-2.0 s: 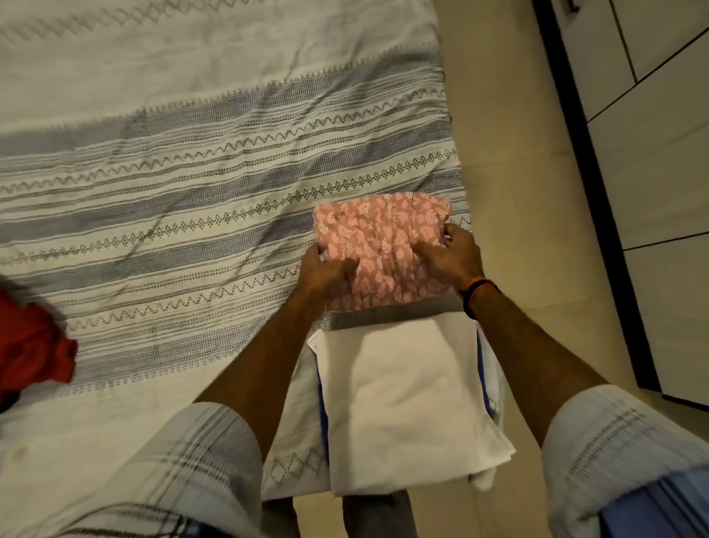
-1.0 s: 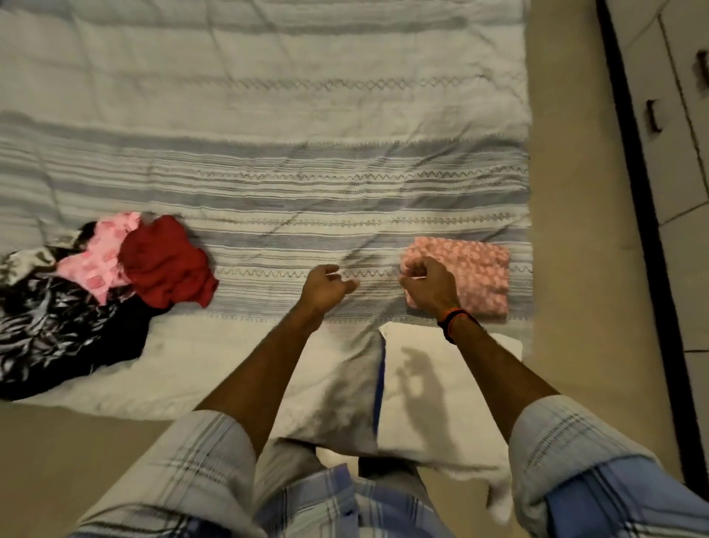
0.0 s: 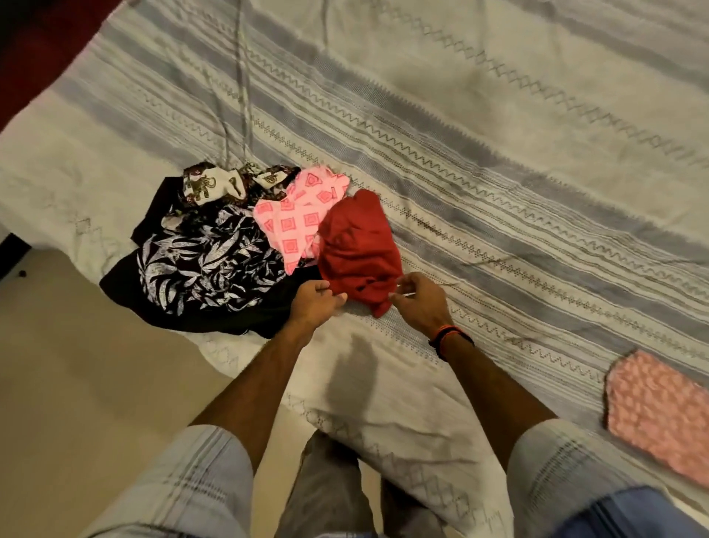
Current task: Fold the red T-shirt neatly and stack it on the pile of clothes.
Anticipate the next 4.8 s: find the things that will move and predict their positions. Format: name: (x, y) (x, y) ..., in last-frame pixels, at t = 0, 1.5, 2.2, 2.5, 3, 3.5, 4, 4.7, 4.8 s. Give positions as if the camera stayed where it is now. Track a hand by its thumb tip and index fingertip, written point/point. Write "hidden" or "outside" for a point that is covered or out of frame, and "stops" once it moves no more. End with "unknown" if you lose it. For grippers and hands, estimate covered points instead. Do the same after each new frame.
red T-shirt: (359, 251) (391, 265) (500, 339) (574, 316) outside outside outside (619, 328) (618, 327)
left hand: (345, 296)/(327, 286) (387, 240)/(403, 212) (661, 273)/outside outside unknown
right hand: (391, 296)/(398, 284) (397, 249)/(418, 215) (660, 303)/(688, 244) outside unknown

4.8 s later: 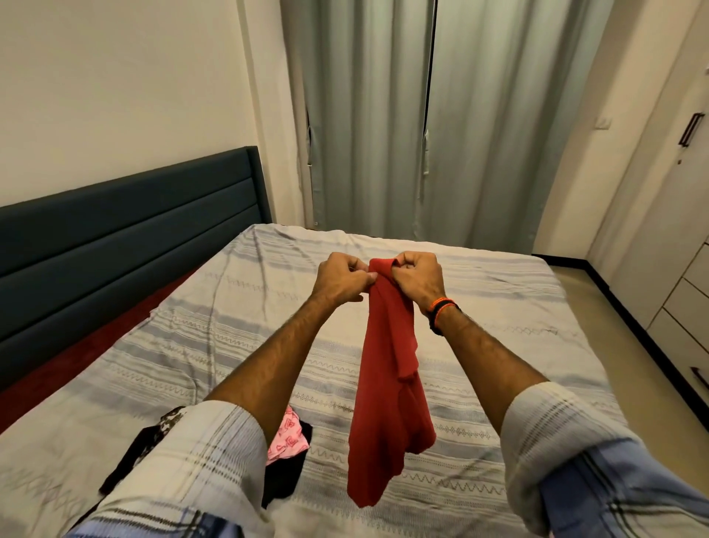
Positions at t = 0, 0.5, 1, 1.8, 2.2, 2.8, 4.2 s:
red T-shirt: (389, 383) (357, 348) (369, 374) (382, 363) (370, 349) (371, 356) (343, 353)
left hand: (373, 274)/(369, 278) (351, 259)/(354, 268) (361, 282)/(356, 289) (381, 311)/(373, 266) (353, 260)/(355, 254) (377, 287)/(374, 283) (331, 236)/(346, 249)
right hand: (391, 268)/(388, 272) (379, 268)/(379, 275) (365, 273)/(376, 291) (370, 292)/(382, 291) (381, 314)/(392, 316) (361, 275)/(371, 263) (352, 309)/(349, 289)

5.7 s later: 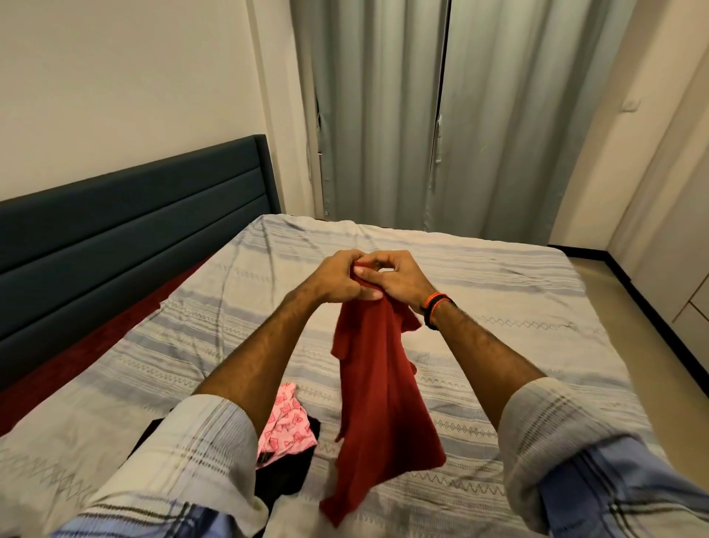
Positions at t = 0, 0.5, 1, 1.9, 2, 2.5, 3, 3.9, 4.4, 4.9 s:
red T-shirt: (379, 388) (373, 377) (360, 359) (351, 355) (349, 355) (339, 359) (341, 341) (354, 349) (353, 358) (363, 381)
left hand: (378, 297)/(369, 263) (363, 255)/(352, 258) (352, 278)/(355, 269) (336, 249)/(320, 254) (334, 254)/(318, 258) (294, 231)/(281, 236) (284, 237)/(272, 245) (300, 255)/(287, 276) (321, 259)/(314, 275) (348, 274)/(348, 285)
right hand: (356, 270)/(355, 265) (378, 295)/(379, 294) (361, 270)/(364, 280) (381, 292)/(384, 295) (372, 309)/(383, 297) (400, 313)/(395, 301) (392, 251)/(407, 260) (393, 257)/(416, 273) (383, 258)/(403, 275) (360, 272)/(360, 271)

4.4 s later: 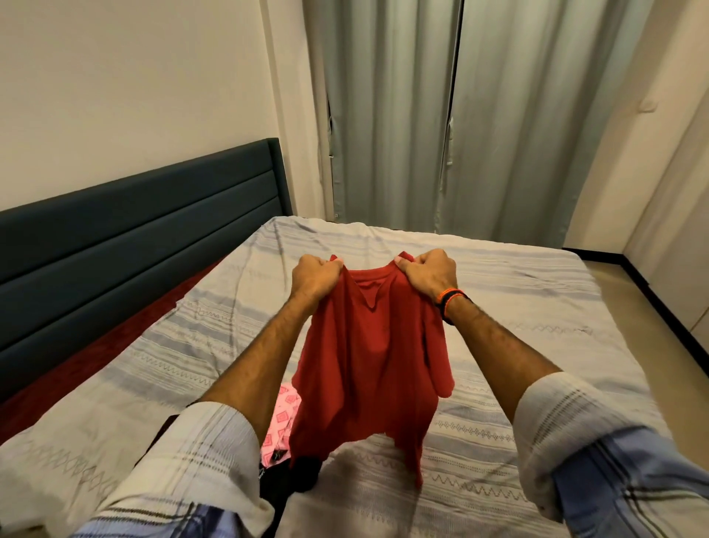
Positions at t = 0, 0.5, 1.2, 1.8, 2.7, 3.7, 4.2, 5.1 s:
red T-shirt: (369, 357) (378, 380) (380, 381) (377, 376) (337, 366) (357, 372) (379, 359) (405, 358)
left hand: (338, 260)/(331, 276) (364, 275)/(364, 285) (358, 277)/(368, 278) (371, 277)/(352, 268) (377, 256)/(375, 250) (358, 287)/(348, 274) (351, 266)/(339, 267) (374, 263)/(367, 265)
right hand: (398, 259)/(418, 276) (376, 273)/(376, 272) (367, 278)/(369, 274) (374, 274)/(365, 272) (381, 301)/(389, 297) (416, 318)/(430, 322) (440, 284)/(458, 300) (480, 279)/(481, 292)

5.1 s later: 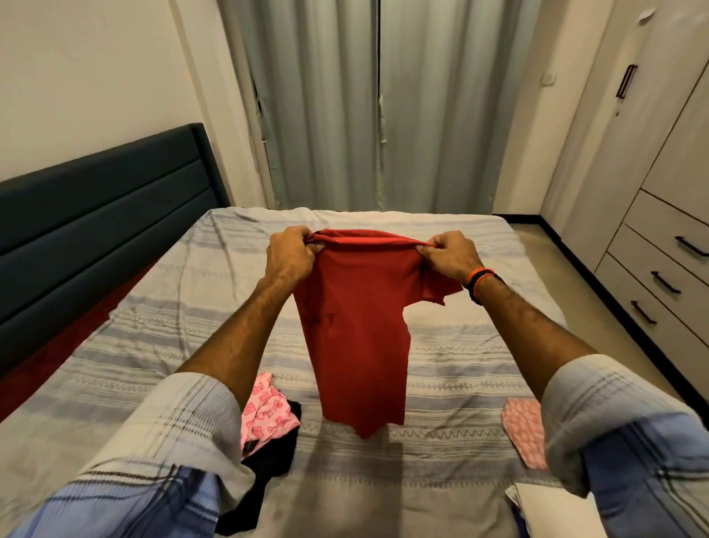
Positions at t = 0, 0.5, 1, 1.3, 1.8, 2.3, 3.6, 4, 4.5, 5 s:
red T-shirt: (361, 327) (365, 325) (363, 302) (369, 240) (374, 332) (366, 396) (363, 457) (365, 452) (369, 460) (370, 458)
left hand: (321, 240)/(313, 244) (330, 224)/(323, 229) (337, 218)/(332, 222) (336, 187)/(334, 190) (326, 338)/(333, 335) (324, 458)/(331, 454) outside outside/(374, 536) outside/(409, 533) (399, 522)/outside
right hand: (420, 244)/(422, 256) (434, 238)/(437, 249) (423, 222)/(425, 234) (424, 188)/(422, 193) (425, 326)/(425, 332) (427, 457)/(423, 462) outside outside outside outside

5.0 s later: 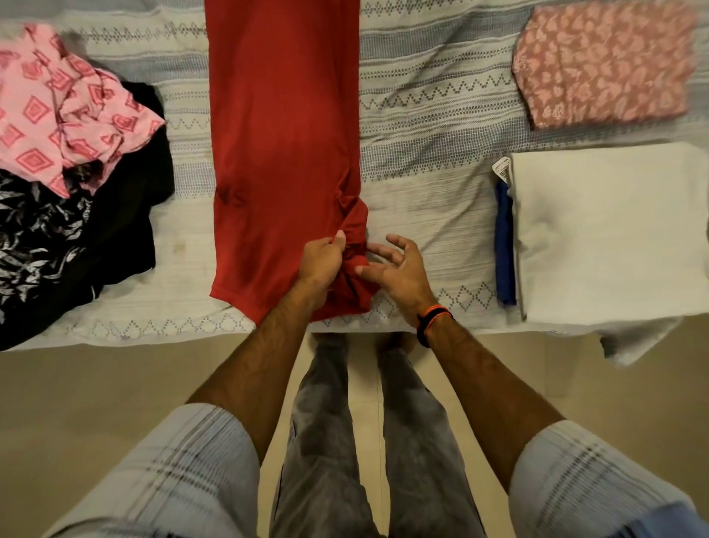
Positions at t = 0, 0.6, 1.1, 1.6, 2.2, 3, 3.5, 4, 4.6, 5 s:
red T-shirt: (286, 155) (289, 164) (289, 166) (289, 168) (285, 171) (277, 162) (278, 164) (264, 155) (277, 270) (272, 252)
left hand: (341, 230)/(353, 248) (322, 230)/(336, 238) (386, 243)/(385, 235) (402, 307)/(383, 251) (358, 292)/(341, 251) (274, 288)/(248, 276) (251, 268)/(225, 263) (241, 278)/(235, 282) (259, 383)/(254, 367) (247, 348)/(248, 330)
right hand: (356, 272)/(386, 240) (380, 254)/(390, 239) (404, 250)/(425, 243) (406, 253)/(413, 252) (379, 259)/(393, 240) (300, 281)/(309, 260) (296, 269)/(325, 262) (305, 279)/(322, 269) (339, 382)/(344, 370) (347, 354)/(351, 336)

